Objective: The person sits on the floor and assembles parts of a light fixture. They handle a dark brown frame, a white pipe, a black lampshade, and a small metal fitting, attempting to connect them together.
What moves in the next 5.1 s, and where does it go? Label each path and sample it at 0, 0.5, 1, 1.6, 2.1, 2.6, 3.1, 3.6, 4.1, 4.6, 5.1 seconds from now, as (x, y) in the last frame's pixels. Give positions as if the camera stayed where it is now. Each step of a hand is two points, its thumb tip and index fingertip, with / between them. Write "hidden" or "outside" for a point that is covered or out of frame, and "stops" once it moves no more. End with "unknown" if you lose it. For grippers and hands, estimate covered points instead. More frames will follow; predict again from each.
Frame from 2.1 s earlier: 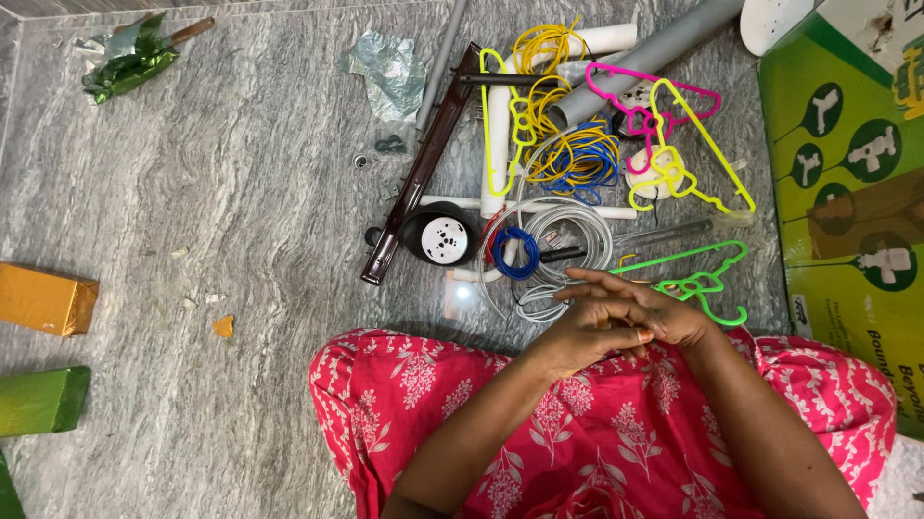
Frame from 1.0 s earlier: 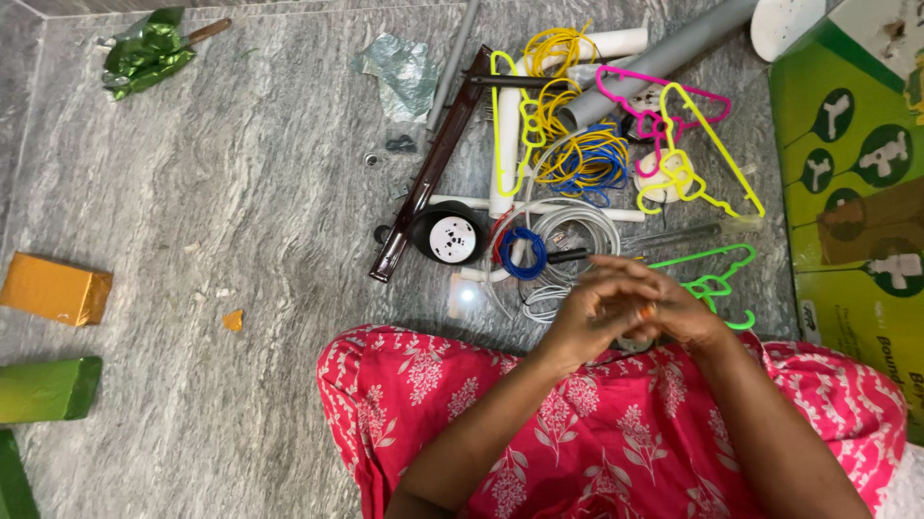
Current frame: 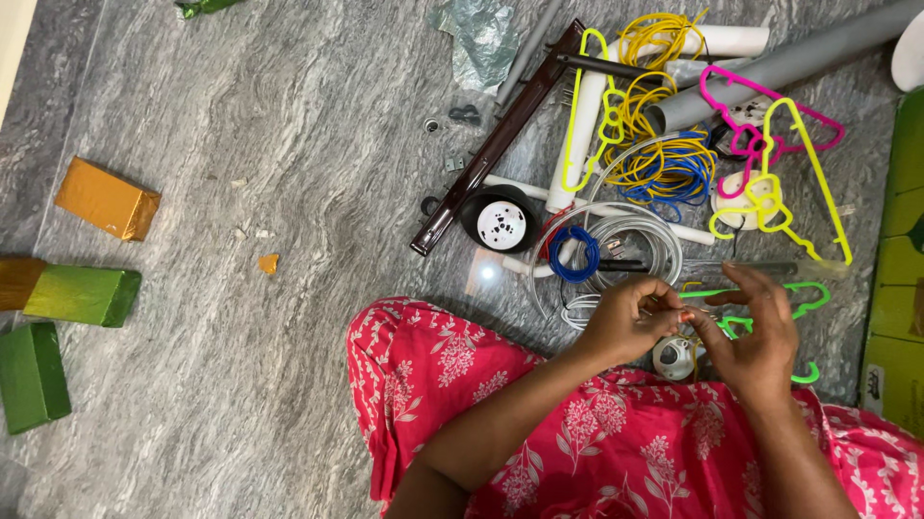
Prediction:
small metal fitting: (432, 127) (432, 127) (432, 127) (432, 127) (479, 131) (535, 136) (655, 302) (802, 255) (702, 276) (731, 266) (730, 280)
small round white holder: (674, 358) (674, 358) (674, 358) (674, 358) (674, 358) (674, 358) (674, 358) (674, 358) (670, 352) (673, 324) (648, 347)
left hand: (680, 319)/(677, 310) (679, 307)/(684, 310) (647, 293)/(650, 274) (443, 146)/(420, 120) (437, 152)/(432, 145) (529, 158)/(526, 118) (638, 292)/(635, 273) (612, 279)/(615, 264) (655, 371)/(669, 364) (663, 338)/(676, 316) (525, 267)/(516, 260)
right hand: (690, 314)/(729, 271) (697, 305)/(692, 269) (688, 304)/(689, 290) (682, 293)/(691, 278) (677, 279)/(686, 254) (661, 290)/(674, 263) (642, 317)/(654, 281) (790, 261)/(796, 242) (713, 285)/(699, 261) (747, 265)/(736, 265) (740, 272)/(731, 273)

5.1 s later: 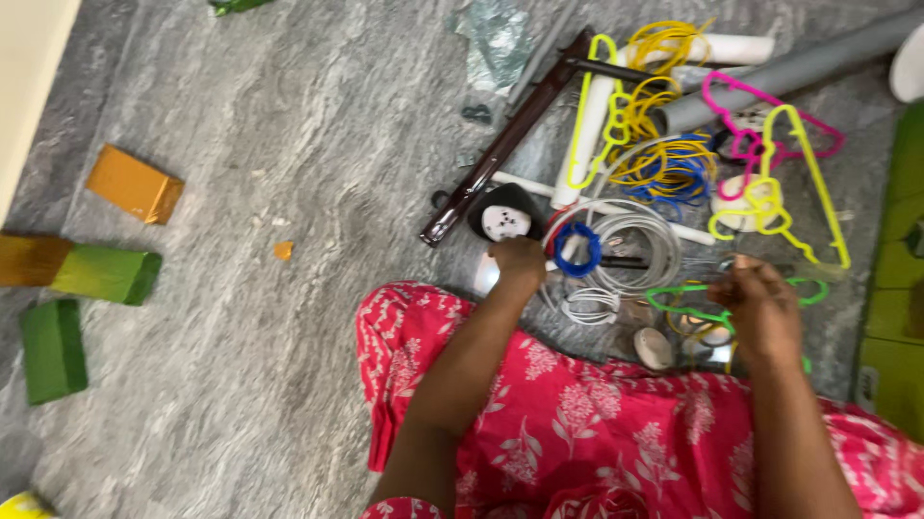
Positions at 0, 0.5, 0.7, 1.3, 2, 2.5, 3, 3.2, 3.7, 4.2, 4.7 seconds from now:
small metal fitting: (729, 267) (744, 271) (729, 266) (695, 267) (687, 289) (694, 279) (686, 298) (689, 290) (689, 285) (686, 288) (682, 272)
white bent pipe: (550, 265) (534, 265) (526, 233) (626, 265) (640, 276) (634, 270) (641, 281) (638, 278) (638, 274) (645, 281) (626, 269)
left hand: (532, 260)/(524, 254) (521, 255)/(519, 241) (535, 211)/(531, 188) (656, 269)/(661, 251) (667, 291)/(674, 270) (667, 285)/(672, 266) (672, 302)/(689, 266) (672, 298)/(690, 269) (668, 295)/(679, 255) (670, 298)/(687, 257) (661, 286)/(676, 260)
right hand: (743, 263)/(734, 265) (738, 267)/(744, 261) (721, 269)/(728, 256) (692, 287)/(700, 254) (703, 286)/(692, 292) (695, 296)/(692, 270) (704, 296)/(694, 317) (708, 286)/(694, 293) (698, 304)/(704, 270) (693, 304)/(699, 279) (706, 296)/(713, 248)

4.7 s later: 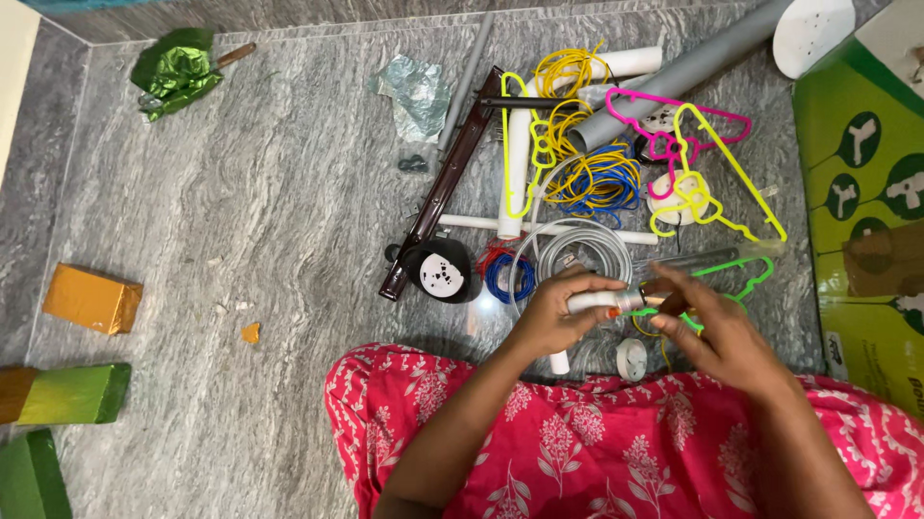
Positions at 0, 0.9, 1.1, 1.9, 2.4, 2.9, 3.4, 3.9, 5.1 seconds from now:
small metal fitting: (632, 298) (639, 324) (640, 325) (643, 325) (643, 329) (645, 312) (643, 325) (645, 326) (651, 308)
white bent pipe: (580, 303) (605, 319) (605, 323) (595, 322) (605, 324) (593, 316) (588, 322) (604, 322) (565, 299)
left hand: (616, 315)/(625, 288) (616, 335)/(616, 316) (614, 335)/(615, 318) (615, 335)/(614, 316) (617, 337)/(619, 318) (623, 327)/(630, 302) (617, 341)/(621, 300) (627, 337)/(627, 298) (564, 264)/(589, 263)
right hand: (660, 320)/(657, 271) (639, 332)/(635, 336) (642, 332)/(635, 339) (636, 340)/(639, 314) (647, 328)/(642, 356) (673, 307)/(654, 330) (657, 340)/(650, 309) (653, 335)/(648, 320) (652, 327)/(648, 298)

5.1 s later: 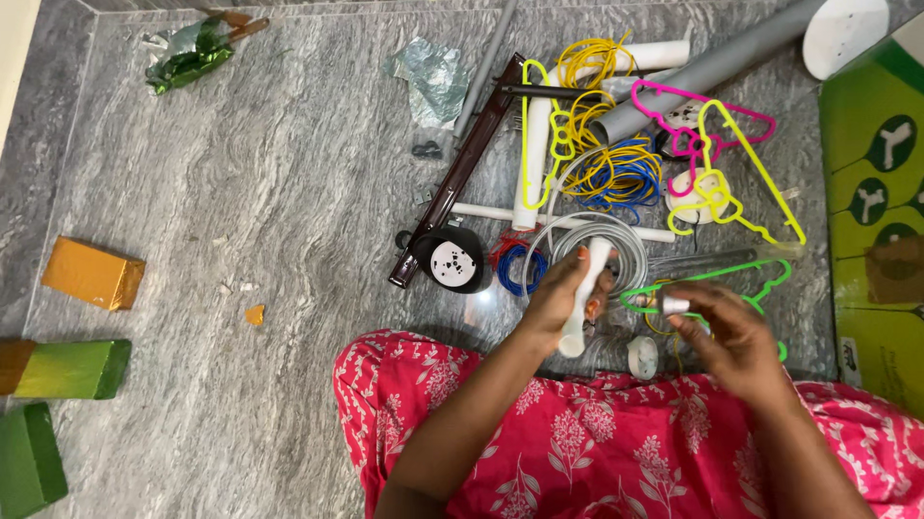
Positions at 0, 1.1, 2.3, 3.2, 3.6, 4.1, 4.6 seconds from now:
small metal fitting: (673, 304) (624, 347) (628, 342) (625, 343) (626, 340) (642, 317) (631, 316)
white bent pipe: (583, 293) (583, 282) (582, 286) (586, 305) (579, 300) (564, 290) (575, 292)
left hand: (584, 257)/(608, 257) (611, 274)/(611, 277) (600, 262)/(605, 279) (578, 255)/(590, 280) (564, 243)/(578, 269) (538, 232)/(561, 258) (546, 241)/(571, 262)
right hand: (673, 323)/(671, 294) (620, 348)/(616, 351) (614, 345)/(610, 348) (641, 320)/(600, 360) (644, 324)/(617, 313) (642, 335)/(644, 312) (630, 332)/(634, 306)

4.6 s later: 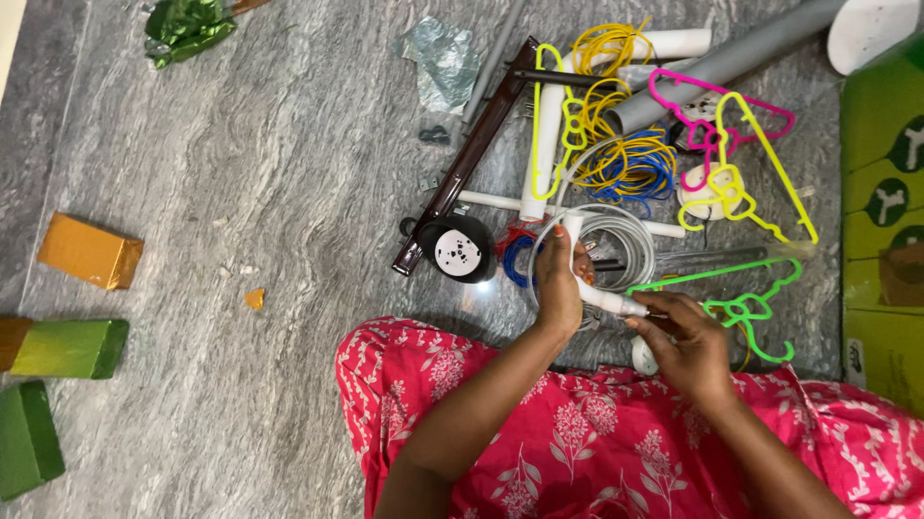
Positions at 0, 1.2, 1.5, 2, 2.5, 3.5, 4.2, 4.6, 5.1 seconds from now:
small metal fitting: (635, 308) (889, 346) (889, 346) (837, 308) (799, 281) (773, 276) (677, 287) (725, 234) (719, 266)
dark brown hook rail frame: (466, 154) (466, 154) (466, 154) (466, 154) (462, 157) (448, 158) (579, 150) (701, 160) (749, 185)
left hand: (552, 230)/(577, 252) (562, 224)/(565, 217) (508, 204)/(512, 193) (410, 195)/(404, 188) (440, 192)/(414, 191) (447, 197)/(426, 200) (514, 223)/(579, 231) (600, 258)/(647, 289) (627, 274)/(669, 313)
right hand: (635, 323)/(639, 298) (669, 304)/(667, 284) (683, 315)/(680, 286) (748, 300)/(779, 286) (772, 278)/(804, 276) (750, 271)/(772, 263) (679, 262)/(662, 257) (703, 240)/(692, 246) (690, 244)/(677, 237)

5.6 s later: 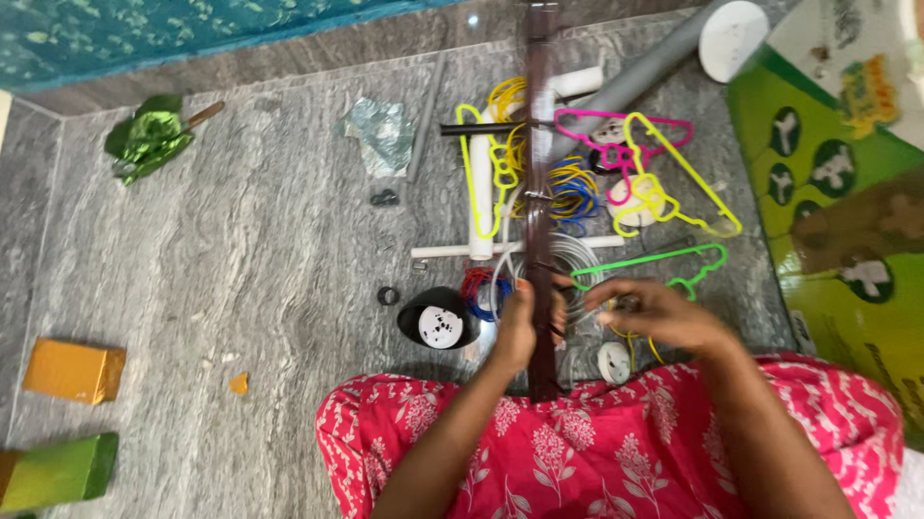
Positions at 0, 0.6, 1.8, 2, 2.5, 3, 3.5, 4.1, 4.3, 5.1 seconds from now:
small metal fitting: (621, 304) hidden hidden hidden hidden hidden (667, 286) (610, 323) hidden hidden
dark brown hook rail frame: (540, 202) (487, 266) outside outside outside hidden hidden hidden hidden hidden
black lampshade with white centre: (437, 321) (437, 321) (437, 321) (437, 321) (437, 321) (437, 321) (453, 322) (549, 284) (555, 285) (563, 279)
left hand: (514, 280)/(563, 283) (465, 264)/(500, 241) (531, 271)/(542, 270) (529, 271)/(540, 271) (529, 279)/(537, 268) (489, 265)/(486, 251) (435, 308)/(429, 294) (509, 293)/(496, 249) (517, 294)/(503, 250) (527, 294)/(521, 246)
right hand: (603, 319)/(591, 308) (554, 341)/(534, 338) outside outside outside (844, 271)/(859, 252) (631, 283)/(623, 272) (593, 328)/(583, 291) (586, 327)/(578, 306) (578, 326)/(557, 295)

